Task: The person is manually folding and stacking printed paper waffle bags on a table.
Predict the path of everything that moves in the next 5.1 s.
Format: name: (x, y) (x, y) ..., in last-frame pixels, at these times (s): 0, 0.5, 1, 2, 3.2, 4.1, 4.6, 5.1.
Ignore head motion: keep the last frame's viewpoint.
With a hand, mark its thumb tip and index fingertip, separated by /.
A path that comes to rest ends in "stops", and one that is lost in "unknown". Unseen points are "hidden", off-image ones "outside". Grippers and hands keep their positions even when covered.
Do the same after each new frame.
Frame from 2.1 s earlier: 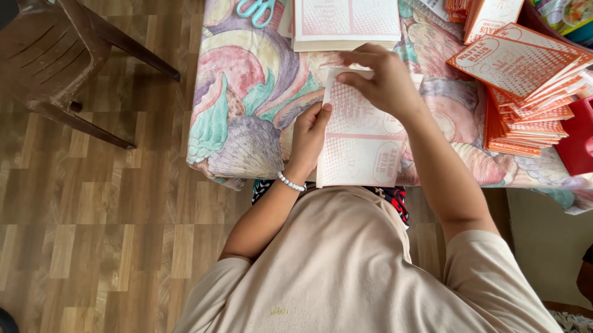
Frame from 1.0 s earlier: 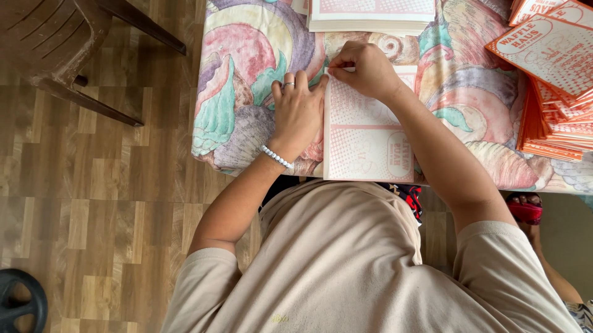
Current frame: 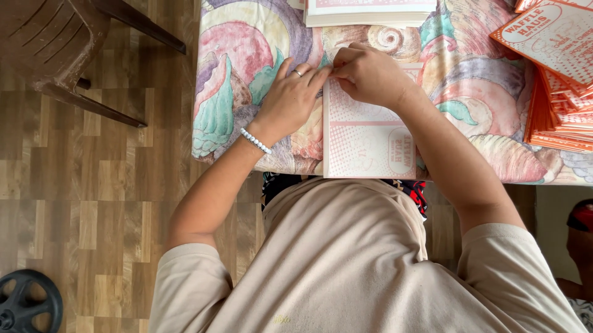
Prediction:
orange printed paper waffle bag: (371, 122) (371, 123) (371, 123) (372, 123) (372, 122) (373, 122) (371, 123) (389, 120)
left hand: (322, 94)/(330, 68) (326, 91)/(332, 73) (328, 87)/(336, 72) (326, 88)/(346, 71) (336, 86)/(351, 77) (345, 83)/(363, 70) (353, 87)/(355, 72) (372, 84)/(373, 74)
right hand: (339, 73)/(329, 78) (373, 72)/(374, 77) (382, 70)/(379, 78) (384, 76)/(364, 69) (402, 76)/(394, 75) (382, 75)/(378, 69) (454, 69)/(433, 59) (407, 112)/(416, 90)

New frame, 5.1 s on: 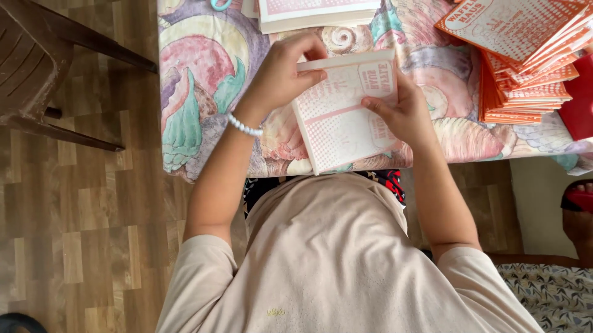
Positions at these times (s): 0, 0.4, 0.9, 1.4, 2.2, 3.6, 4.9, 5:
orange printed paper waffle bag: (347, 109) (362, 97) (368, 106) (354, 157) (353, 141) (331, 139) (336, 113) (328, 105)
left hand: (326, 75)/(324, 65) (296, 107)/(302, 92) (305, 115)/(309, 108) (296, 117)/(301, 120) (320, 136)/(312, 113) (318, 111)/(280, 49) (301, 94)/(303, 90) (292, 93)/(294, 90)
right hand: (364, 99)/(370, 78) (381, 92)/(398, 84) (386, 102)/(407, 91) (465, 170)/(442, 86) (357, 130)/(373, 70) (360, 149)/(366, 114) (308, 130)/(326, 111) (301, 127)/(313, 117)

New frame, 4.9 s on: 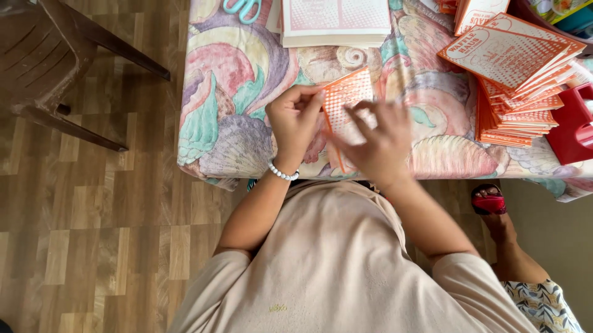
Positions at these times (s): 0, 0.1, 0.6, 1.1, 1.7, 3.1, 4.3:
left hand: (320, 93)/(322, 88) (311, 92)/(313, 88) (309, 140)/(308, 136) (315, 138)/(321, 112) (320, 142)/(319, 110) (316, 143)/(312, 101) (314, 146)/(316, 108)
right hand: (324, 125)/(342, 107) (317, 123)/(329, 114) (344, 131)/(338, 128) (345, 136)/(346, 134) (352, 135)/(354, 138) (354, 99)/(352, 87) (333, 105)/(334, 96)

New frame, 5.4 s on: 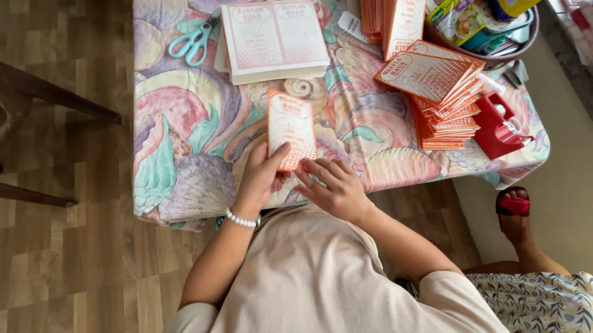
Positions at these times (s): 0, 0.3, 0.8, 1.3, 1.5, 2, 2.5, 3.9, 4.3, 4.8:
orange printed paper waffle bag: (291, 130) (328, 115) (426, 69) (431, 70) stops
unfolded printed waffle bag sheets: (275, 35) (275, 35) (275, 35) (275, 35) (275, 28) outside (272, 38) (271, 26) (274, 16) outside
left hand: (290, 140)/(287, 147) (296, 161)/(297, 159) (295, 172)/(297, 166) (291, 171)/(293, 164) (282, 149)/(283, 142) (267, 71)/(271, 60) (273, 64)/(270, 64) (277, 61)/(272, 63) (280, 42)/(276, 43) (298, 43)/(243, 10)
right hand: (299, 184)/(297, 174) (375, 125)/(359, 120) (480, 88)/(447, 82) (277, 69)/(273, 67) (280, 64)/(272, 64) (312, 22)/(312, 18) (282, 66)/(279, 34) (297, 42)/(295, 9) (294, 41)/(297, 10) (298, 36)/(314, 46)

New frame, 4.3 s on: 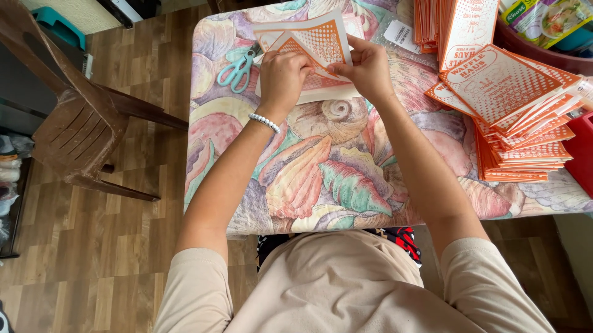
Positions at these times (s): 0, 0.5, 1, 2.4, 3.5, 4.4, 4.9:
unfolded printed waffle bag sheets: (306, 46) (300, 39) (323, 149) (332, 174) (326, 162) stops
left hand: (314, 69)/(310, 71) (314, 86)/(264, 55) (281, 136)/(282, 137) (292, 146)/(300, 149) (272, 163)/(274, 155) stops
right hand: (327, 68)/(331, 37) (325, 69)/(343, 77) (351, 175)/(420, 137) (341, 174)/(446, 127) (366, 154)/(375, 152) (366, 153)/(377, 144) (373, 148)/(380, 137)

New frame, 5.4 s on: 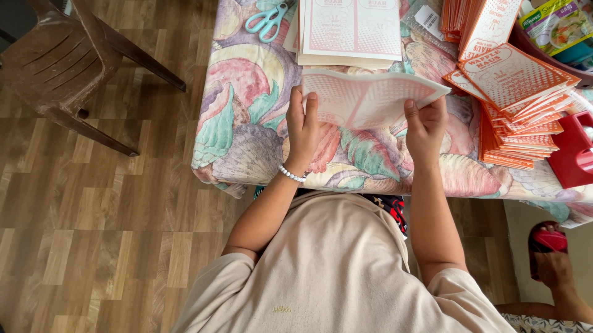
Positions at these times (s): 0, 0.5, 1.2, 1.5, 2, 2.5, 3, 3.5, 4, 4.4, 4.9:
unfolded printed waffle bag sheets: (366, 100) (367, 100) (367, 97) (363, 97) (361, 94) (371, 149) (358, 150) (358, 149) (361, 147) stops
left hand: (311, 95)/(315, 96) (311, 99)/(316, 100) (311, 96)/(317, 94) (312, 94)/(315, 103) (313, 93)/(316, 101) (318, 122)/(313, 93) (314, 110)/(319, 104) (311, 108)/(319, 107) (317, 107)/(336, 103) (317, 110)/(326, 112) (319, 105)/(324, 108)
right hand: (412, 100)/(418, 90) (410, 104)/(427, 86) (410, 102)/(447, 76) (401, 89)/(414, 69) (401, 64)/(399, 64) (399, 103)/(396, 105) (373, 109)/(372, 106) (374, 113)/(375, 112) (376, 114)/(375, 118) (373, 111)/(363, 112) (380, 113)/(355, 110)

